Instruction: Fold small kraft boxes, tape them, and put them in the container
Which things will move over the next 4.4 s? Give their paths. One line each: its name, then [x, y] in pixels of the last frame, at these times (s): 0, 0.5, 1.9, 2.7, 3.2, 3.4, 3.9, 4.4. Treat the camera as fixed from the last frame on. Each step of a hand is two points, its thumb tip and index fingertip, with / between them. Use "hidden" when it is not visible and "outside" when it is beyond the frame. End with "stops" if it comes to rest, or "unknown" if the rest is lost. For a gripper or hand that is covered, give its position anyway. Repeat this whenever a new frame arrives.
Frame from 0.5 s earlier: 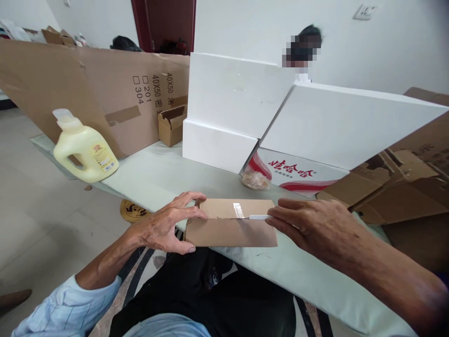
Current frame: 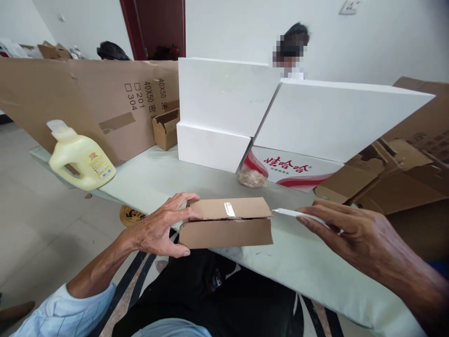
small kraft cardboard box: [227, 223] [228, 224] [226, 230] [218, 240] [221, 241] [220, 241] [220, 244] [226, 240]
white utility knife: [303, 216] [290, 244] stops
strip of clear tape: hidden hidden hidden [229, 223] [222, 224] [219, 221] [222, 193] [246, 197]
left hand: [184, 248]/[202, 220] [201, 219]/[211, 206] [223, 201]/[220, 211] [226, 219]/[220, 223] [226, 220]/[219, 230] [224, 213]/[218, 222] [235, 190]/[221, 193] [254, 188]/[240, 193]
right hand: [300, 222]/[293, 216] [284, 229]/[280, 222] [248, 223]/[243, 223] [245, 237]/[243, 231] [244, 237]/[247, 221] [244, 237]/[247, 222] [244, 242]/[248, 226] [252, 202]/[247, 195]

